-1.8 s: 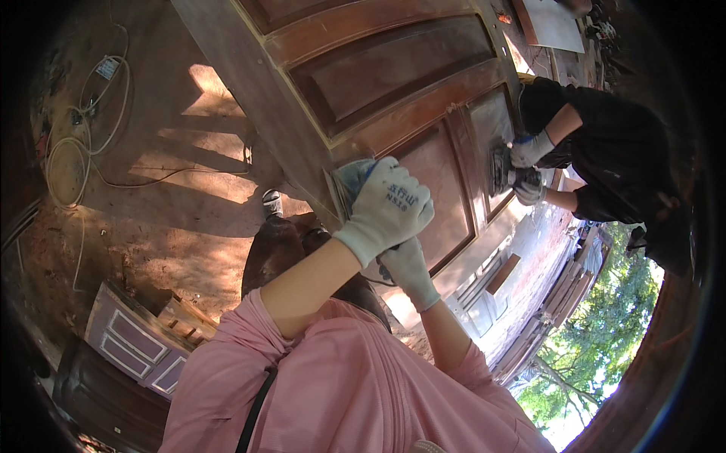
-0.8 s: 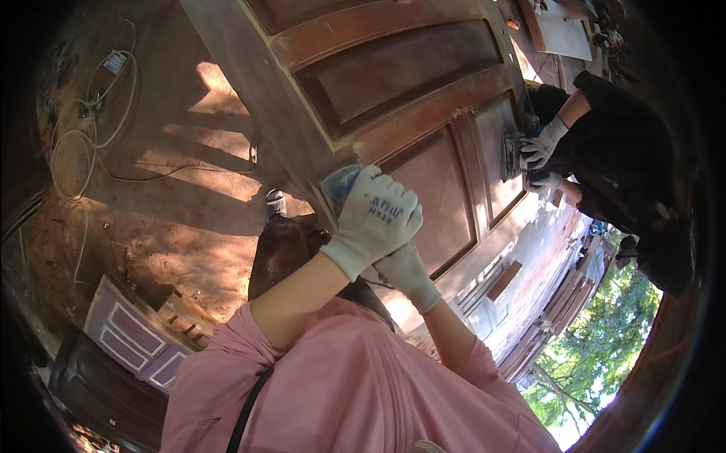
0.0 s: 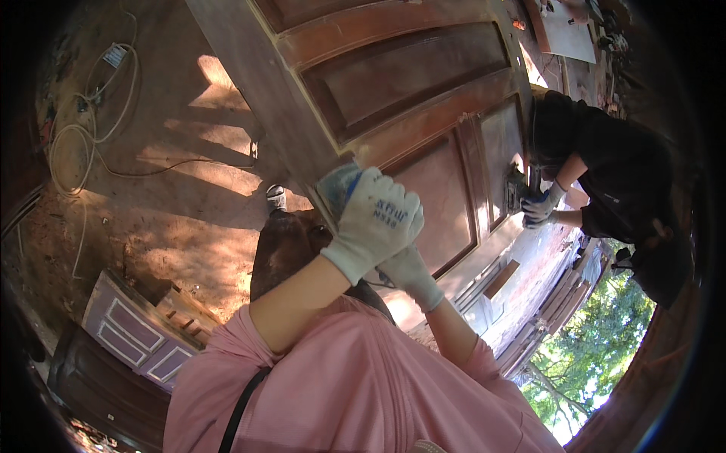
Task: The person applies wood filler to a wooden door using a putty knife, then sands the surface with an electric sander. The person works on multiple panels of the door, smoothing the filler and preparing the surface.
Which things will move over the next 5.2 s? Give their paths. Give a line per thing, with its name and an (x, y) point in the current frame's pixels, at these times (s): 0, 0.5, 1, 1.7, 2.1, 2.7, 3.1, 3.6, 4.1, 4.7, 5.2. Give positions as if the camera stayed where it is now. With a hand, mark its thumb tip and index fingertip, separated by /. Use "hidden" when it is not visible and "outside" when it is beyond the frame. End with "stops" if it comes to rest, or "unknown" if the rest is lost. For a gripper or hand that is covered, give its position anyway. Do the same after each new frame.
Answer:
blue and black electric sander: (349, 207) (355, 227) (348, 217) (369, 235) (402, 296) (382, 279) (351, 248) (405, 313) (409, 306) (396, 309) (413, 319)
left hand: (419, 214)/(405, 214) (420, 237)/(406, 237) (414, 232)/(399, 230) (423, 239)/(407, 236) (438, 319)/(430, 316) (418, 285)/(408, 282) (383, 241)/(373, 236) (432, 334)/(427, 330) (430, 317)/(427, 312) (391, 323)/(413, 308) (414, 338)/(427, 327)
right hand: (365, 263)/(368, 239) (363, 275)/(367, 253) (356, 267)/(363, 239) (365, 265)/(373, 252) (392, 320)/(399, 305) (377, 288)/(384, 280) (352, 258)/(357, 247) (393, 328)/(399, 322) (408, 310)/(411, 304) (395, 315)/(400, 310) (415, 327)/(420, 322)

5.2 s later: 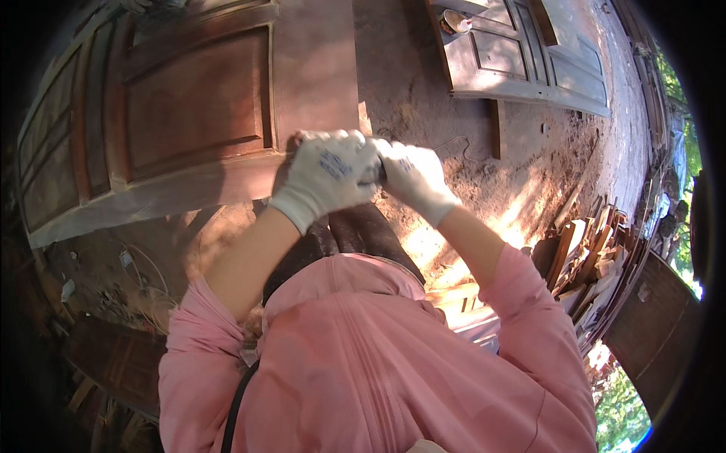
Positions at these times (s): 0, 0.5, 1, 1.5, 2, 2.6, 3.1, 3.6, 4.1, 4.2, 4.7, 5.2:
blue and black electric sander: (340, 168) (329, 138) (344, 159) (319, 178) (221, 193) (316, 177) (289, 171) (363, 195) (364, 183) (369, 193) (363, 185) (351, 174)
left hand: (370, 188)/(365, 157) (354, 154)/(346, 118) (378, 168)/(366, 138) (345, 194)/(336, 154) (230, 217)/(218, 178) (350, 204)/(342, 167) (318, 198)/(310, 162) (412, 225)/(405, 211) (418, 205)/(408, 196) (418, 208)/(408, 201) (407, 195)/(399, 189) (393, 184)/(386, 181)
right hand: (379, 168)/(382, 155) (363, 133)/(364, 123) (379, 150)/(383, 137) (351, 181)/(352, 167) (244, 201)/(243, 189) (355, 194)/(358, 181) (329, 194)/(331, 179) (394, 244)/(400, 233) (396, 234)/(402, 226) (399, 235)/(405, 228) (396, 226)/(398, 214) (382, 220)/(387, 215)

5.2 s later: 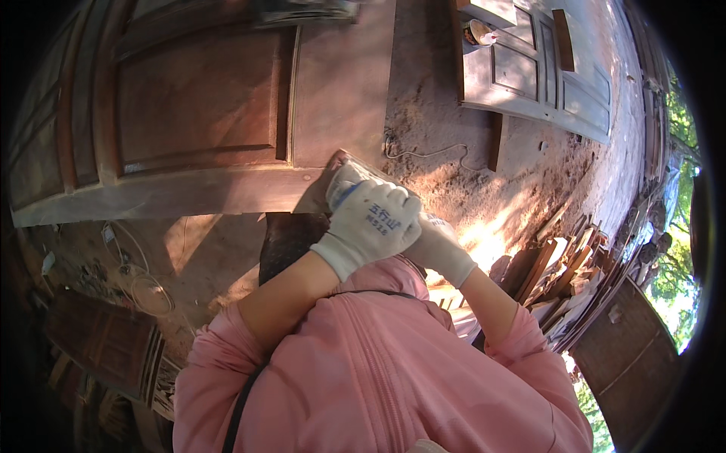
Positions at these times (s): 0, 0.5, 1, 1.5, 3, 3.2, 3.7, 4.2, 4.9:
blue and black electric sander: (363, 196) (348, 195) (331, 201) (341, 201) (371, 200) (333, 202) (303, 192) (266, 180) (218, 178)
left hand: (409, 220)/(403, 216) (391, 216)/(383, 212) (369, 220)/(364, 214) (379, 226)/(372, 221) (403, 211)/(401, 204) (369, 212)/(368, 206) (334, 204)/(330, 196) (284, 175)/(279, 175) (232, 153)/(216, 149)
right hand: (387, 242)/(390, 235) (374, 243)/(378, 230) (356, 244)/(366, 231) (366, 246)/(376, 236) (394, 238)/(399, 223) (365, 235)/(373, 222) (339, 224)/(346, 207) (306, 202)/(310, 182) (260, 170)/(260, 154)

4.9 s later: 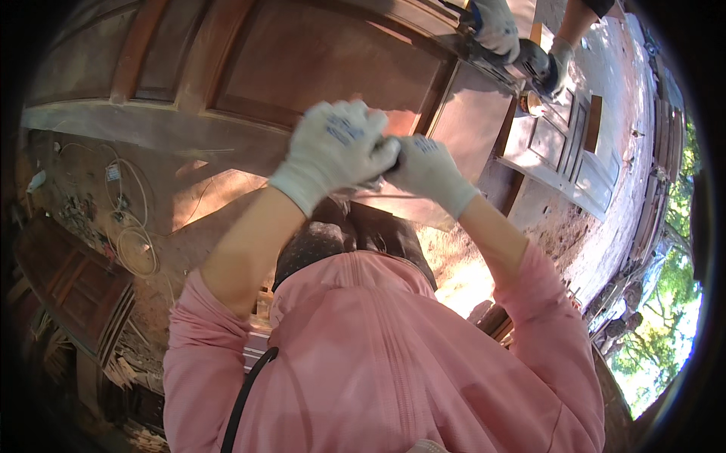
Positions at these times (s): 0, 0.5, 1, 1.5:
blue and black electric sander: (346, 159) (323, 133) (321, 121) (303, 123)
left hand: (388, 144)/(368, 132) (344, 94)/(342, 89) (358, 72)/(356, 72) (325, 80)/(324, 72)
right hand: (387, 167)/(385, 152) (355, 139)/(361, 122) (354, 125)/(366, 95) (340, 121)/(347, 98)

